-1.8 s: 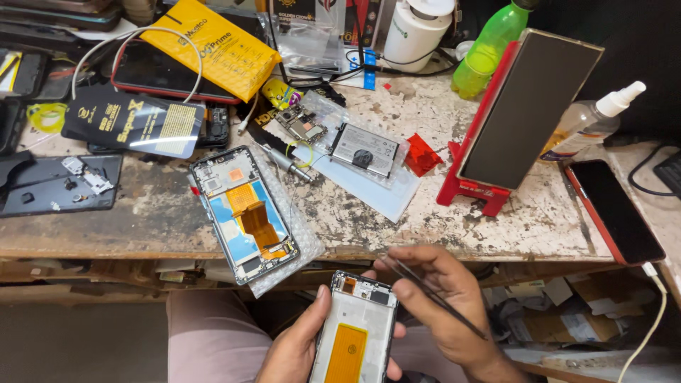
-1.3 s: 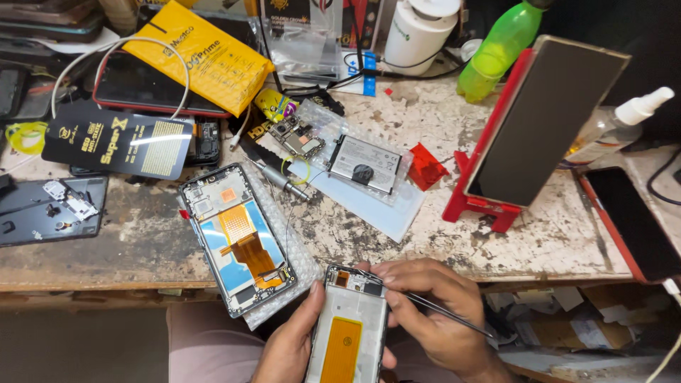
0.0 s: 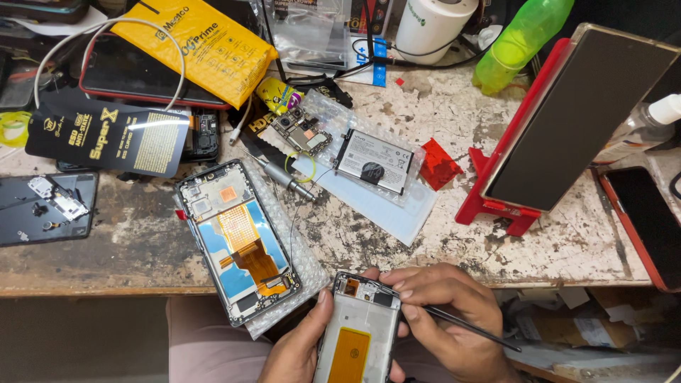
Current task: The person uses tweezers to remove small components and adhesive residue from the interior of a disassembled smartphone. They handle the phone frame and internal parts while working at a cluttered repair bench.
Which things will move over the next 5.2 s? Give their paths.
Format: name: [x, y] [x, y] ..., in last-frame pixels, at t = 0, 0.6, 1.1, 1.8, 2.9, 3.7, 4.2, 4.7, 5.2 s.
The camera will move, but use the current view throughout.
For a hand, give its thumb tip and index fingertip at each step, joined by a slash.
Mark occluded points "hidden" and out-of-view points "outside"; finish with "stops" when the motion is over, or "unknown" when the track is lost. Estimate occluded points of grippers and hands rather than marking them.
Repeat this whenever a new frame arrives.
left hand: [322, 291]/[378, 290] [321, 293]/[373, 283] [321, 293]/[381, 303] [324, 295]/[373, 280] stops

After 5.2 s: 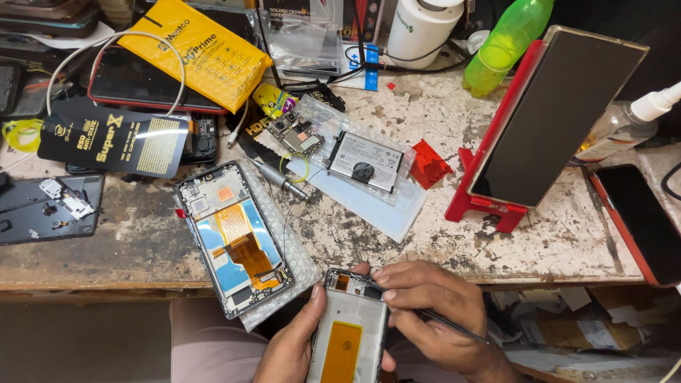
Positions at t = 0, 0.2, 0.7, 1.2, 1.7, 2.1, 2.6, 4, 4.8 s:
black tweezers: [426, 311] [420, 312] [422, 312] [440, 298] [394, 276] [365, 289] [368, 289] [390, 269] [412, 260]
left hand: [314, 286]/[364, 274] [312, 287]/[362, 273] [313, 286]/[361, 273] [312, 288]/[361, 273] [315, 286]/[369, 300] [318, 288]/[369, 308] [321, 290]/[371, 313] [323, 289]/[377, 315] [317, 288]/[370, 299]
right hand: [391, 309]/[393, 299] [389, 307]/[388, 297] [388, 305]/[389, 299] [401, 293]/[405, 288] [361, 292]/[365, 273] [349, 297]/[345, 282] [359, 294]/[351, 286] [362, 278]/[378, 279] [371, 265]/[395, 268]

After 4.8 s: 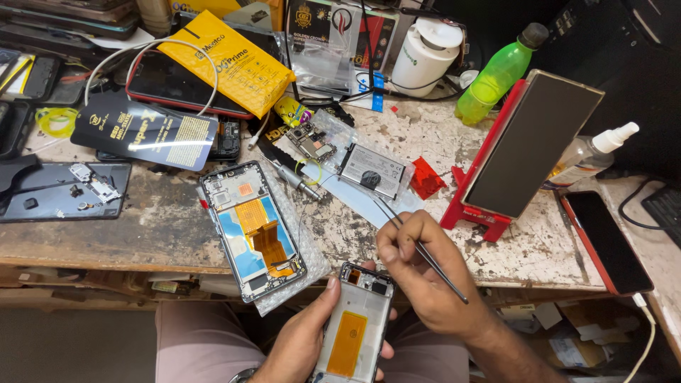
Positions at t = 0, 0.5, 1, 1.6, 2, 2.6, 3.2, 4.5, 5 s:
phone frame with silver interior and flat orange strip: [349, 335] [348, 332] [348, 331] [350, 332] [349, 340] [351, 355] [355, 362] [290, 326] [272, 316]
black tweezers: [421, 251] [435, 237] [408, 226] [406, 230] [416, 234] [420, 286] [409, 279] [432, 298] [436, 327]
left hand: [327, 280]/[374, 295] [324, 276]/[378, 294] [324, 274]/[374, 276] [324, 277]/[375, 280] [326, 281]/[379, 295] [329, 296]/[382, 314] [333, 302]/[385, 324] [316, 360]/[326, 292] [319, 322]/[316, 292]
right hand: [384, 254]/[407, 257] [406, 236]/[418, 238] [384, 232]/[394, 231] [388, 239]/[393, 236] [399, 236]/[397, 233] [389, 292]/[390, 284] [383, 291]/[393, 284] [400, 303]/[419, 288] [450, 320]/[418, 294]

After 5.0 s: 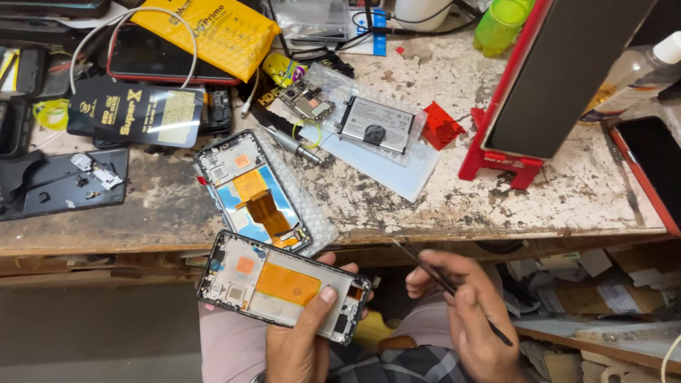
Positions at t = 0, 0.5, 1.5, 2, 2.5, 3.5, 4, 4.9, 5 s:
phone frame with silver interior and flat orange strip: [281, 287] [275, 314] [243, 378] outside outside outside outside outside [257, 377]
black tweezers: [452, 290] [453, 318] outside outside outside outside outside [431, 364] [435, 356]
left hand: [328, 291]/[326, 261] [323, 313]/[319, 275] [301, 368]/[296, 329] [300, 376]/[293, 335] [307, 378]/[300, 335] [313, 382]/[310, 339] [315, 381]/[312, 338] [316, 378]/[313, 338] [313, 377]/[297, 334]
right hand: [467, 283]/[432, 258] [431, 314]/[425, 302] [380, 366]/[385, 370] [379, 363]/[387, 363] [389, 370]/[398, 367] [388, 364]/[395, 361] [391, 367]/[400, 365] [400, 370]/[397, 358] [405, 362]/[401, 350]

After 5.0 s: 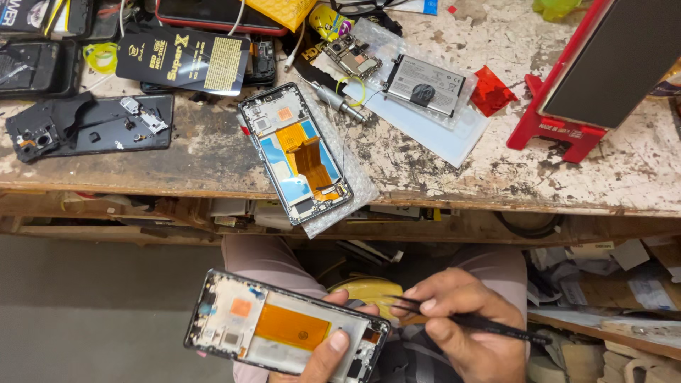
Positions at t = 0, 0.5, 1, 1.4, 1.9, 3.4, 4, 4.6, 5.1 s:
black tweezers: [466, 320] [463, 339] [453, 352] [449, 353] [451, 353] [450, 351] [464, 337] [440, 329] [414, 321]
left hand: [338, 333]/[323, 294] [331, 322]/[330, 285] [333, 325]/[331, 293] [331, 328]/[326, 295] [331, 328]/[318, 291] [332, 331]/[308, 296] [332, 334]/[314, 295] [346, 339]/[348, 299] [353, 332]/[352, 298]
right hand: [435, 323]/[431, 312] [424, 333]/[427, 313] [418, 329]/[420, 325] [410, 328]/[415, 328] [412, 331]/[415, 330] [412, 330]/[416, 327] [426, 332]/[424, 321] [399, 331]/[397, 317] [402, 335]/[391, 308]

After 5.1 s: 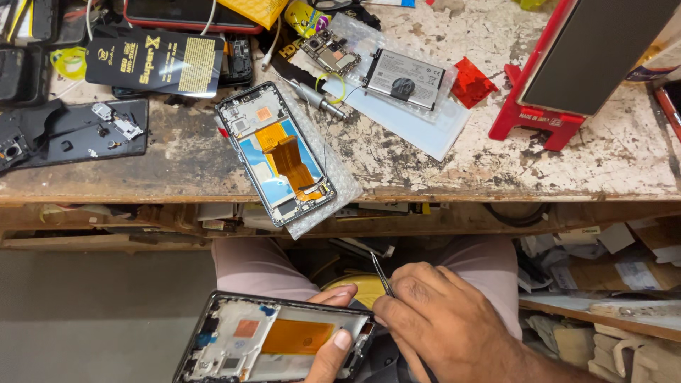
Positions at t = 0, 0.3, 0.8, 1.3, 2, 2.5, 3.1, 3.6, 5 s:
phone frame with silver interior and flat orange strip: [277, 343] [282, 338] [279, 328] [274, 321] [265, 334] [271, 337] [273, 338] [272, 336] [271, 342]
black tweezers: [404, 317] [403, 321] [425, 320] [447, 327] [444, 348] [450, 336] [435, 313] [456, 332] [405, 312]
left hand: [346, 330]/[343, 296] [337, 320]/[327, 296] [337, 332]/[308, 289] [326, 325]/[324, 284] [325, 329]/[319, 291] [334, 330]/[327, 295] [335, 332]/[329, 297] [332, 328]/[322, 291] [337, 333]/[334, 296]
right hand: [394, 332]/[380, 306] [387, 332]/[378, 305] [394, 313]/[397, 307] [428, 313]/[405, 281] [412, 329]/[415, 328] [408, 330]/[410, 323] [415, 320]/[414, 313] [425, 327]/[426, 321] [379, 316]/[383, 304]

